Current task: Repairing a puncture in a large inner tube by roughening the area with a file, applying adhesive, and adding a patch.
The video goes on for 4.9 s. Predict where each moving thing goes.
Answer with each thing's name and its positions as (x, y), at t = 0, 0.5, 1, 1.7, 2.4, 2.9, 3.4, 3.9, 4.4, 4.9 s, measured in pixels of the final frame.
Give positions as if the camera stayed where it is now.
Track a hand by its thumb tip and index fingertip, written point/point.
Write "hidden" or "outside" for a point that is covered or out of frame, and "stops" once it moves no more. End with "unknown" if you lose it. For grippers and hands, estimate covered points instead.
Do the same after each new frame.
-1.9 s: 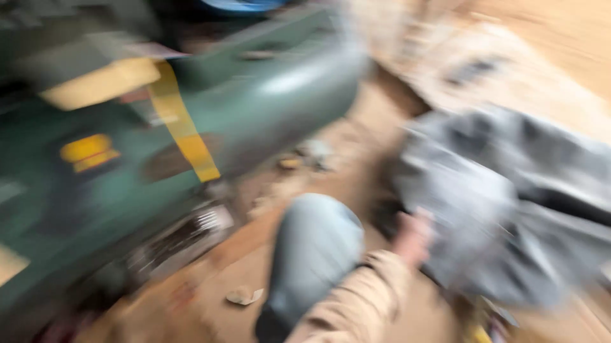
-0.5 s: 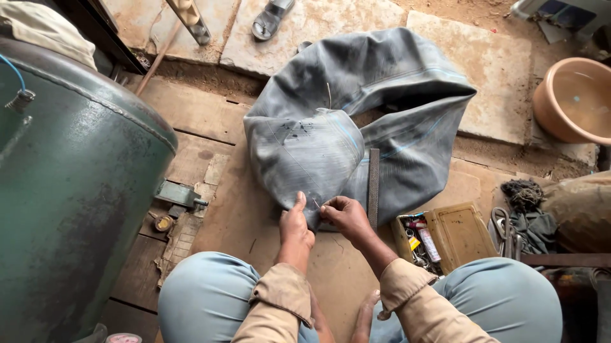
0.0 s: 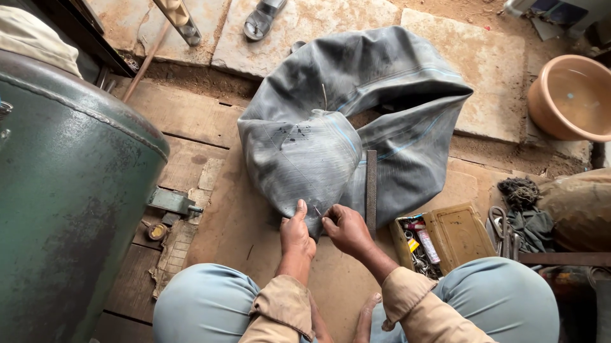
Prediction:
sewing needle with pink thread: (318, 212) (315, 208) (323, 207) (316, 209) (324, 203) (328, 200) (317, 209) (321, 207) (324, 207) (318, 203)
left hand: (300, 199)/(302, 198) (302, 201)/(305, 198) (304, 201)/(314, 203) (302, 200)/(311, 205) (304, 203)/(314, 208) (300, 201)/(309, 202) (300, 197)/(304, 201) (302, 199)/(308, 202) (303, 199)/(312, 202) (305, 201)/(313, 204)
right hand: (323, 220)/(328, 221) (321, 214)/(326, 216) (325, 203)/(326, 200) (317, 210)/(325, 206) (319, 206)/(323, 204) (331, 202)/(332, 199) (321, 217)/(325, 214) (323, 214)/(329, 215) (327, 204)/(332, 202) (314, 205)/(324, 203)

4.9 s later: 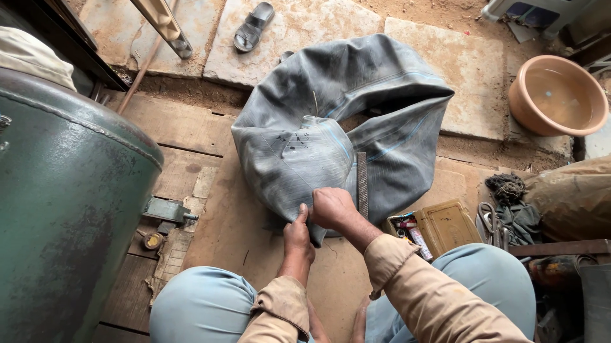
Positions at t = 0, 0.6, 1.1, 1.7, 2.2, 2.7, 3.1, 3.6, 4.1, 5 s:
large grey rubber inner tube: (335, 136) (335, 135) (336, 135) (335, 135) (328, 154) (331, 144) (333, 144) (332, 142) (331, 142) (334, 134)
sewing needle with pink thread: (316, 205) (310, 201) (313, 184) (314, 163) (295, 79) (300, 19) (312, 9) (323, 12) (331, 14) (330, 200)
left hand: (303, 204)/(311, 207) (301, 203)/(310, 205) (304, 204)/(310, 208) (307, 213)/(309, 210) (313, 213)/(309, 206) (320, 207)/(310, 204) (316, 207)/(309, 206) (308, 202)/(310, 210) (302, 200)/(309, 212) (301, 218)/(295, 216)
right hand: (312, 207)/(322, 205) (311, 201)/(317, 199) (313, 183)/(317, 181) (312, 166)/(315, 170) (302, 89)/(296, 80) (308, 33)/(300, 21) (318, 18)/(313, 14) (331, 21)/(322, 18) (338, 24)/(329, 20) (334, 200)/(330, 196)

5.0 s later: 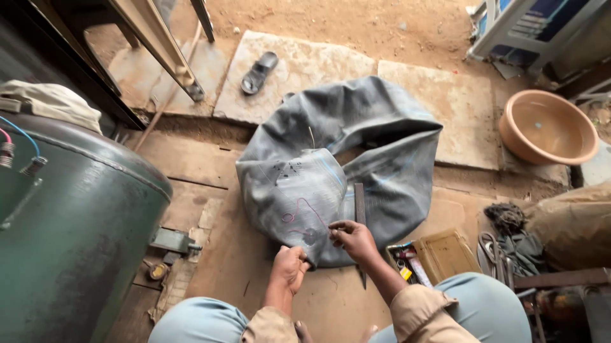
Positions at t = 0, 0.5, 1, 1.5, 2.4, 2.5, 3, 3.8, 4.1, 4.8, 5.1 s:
sewing needle with pink thread: (329, 232) (323, 235) (324, 237) (320, 237) (318, 234) (317, 235) (314, 236) stops
left hand: (303, 250)/(297, 248) (302, 253)/(298, 246) (308, 250)/(304, 239) (308, 249)/(304, 241) (305, 247)/(302, 242) (301, 238)/(300, 238) (292, 235)/(293, 241) stops
right hand: (333, 231)/(329, 228) (327, 235)/(324, 233) (328, 239)/(327, 236) (325, 240)/(323, 239) (326, 239)/(323, 235) (325, 239)/(321, 235) stops

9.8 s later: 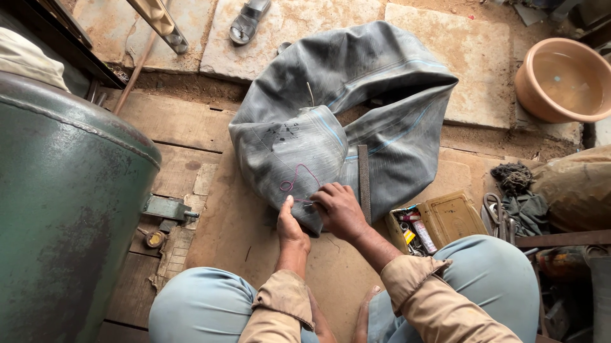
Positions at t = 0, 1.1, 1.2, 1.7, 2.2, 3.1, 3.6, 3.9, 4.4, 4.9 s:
sewing needle with pink thread: (308, 202) (343, 182) (358, 181) (419, 196) (437, 226) (370, 176) (313, 208) (311, 195) (309, 187) (323, 193)
left hand: (288, 197)/(297, 192) (300, 197)/(300, 200) (300, 197)/(300, 199) (298, 192)/(300, 200) (300, 192)/(301, 194) (304, 191)/(304, 192) (301, 190)/(303, 195) (303, 190)/(307, 197) (302, 191)/(309, 197) (301, 190)/(305, 195)
right hand: (314, 207)/(312, 199) (350, 183)/(344, 181) (368, 183)/(360, 180) (431, 200)/(419, 192) (457, 234)/(447, 233) (377, 181)/(366, 169) (313, 212)/(315, 206) (309, 200)/(317, 191) (312, 187)/(310, 186) (328, 190)/(326, 186)

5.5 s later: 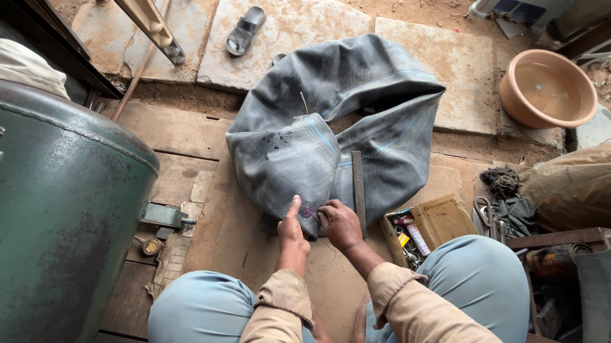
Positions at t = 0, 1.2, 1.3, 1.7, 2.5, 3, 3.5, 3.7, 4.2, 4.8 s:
sewing needle with pink thread: (318, 212) (335, 172) (338, 169) (381, 131) (407, 105) (448, 92) (496, 71) (489, 78) (478, 87) (465, 113)
left hand: (296, 196)/(301, 202) (304, 198)/(303, 204) (304, 199)/(304, 203) (302, 198)/(303, 200) (295, 198)/(299, 200) (297, 205)/(299, 202) (299, 208)/(293, 209) (315, 215)/(268, 213) (309, 211)/(274, 195) (303, 205)/(280, 201)
right hand: (319, 215)/(320, 210) (337, 172)/(344, 172) (341, 168)/(349, 168) (383, 132)/(382, 132) (406, 116)/(404, 113) (448, 101)/(446, 98) (495, 88)/(485, 93) (487, 95)/(480, 98) (479, 103)/(474, 104) (464, 125)/(461, 123)

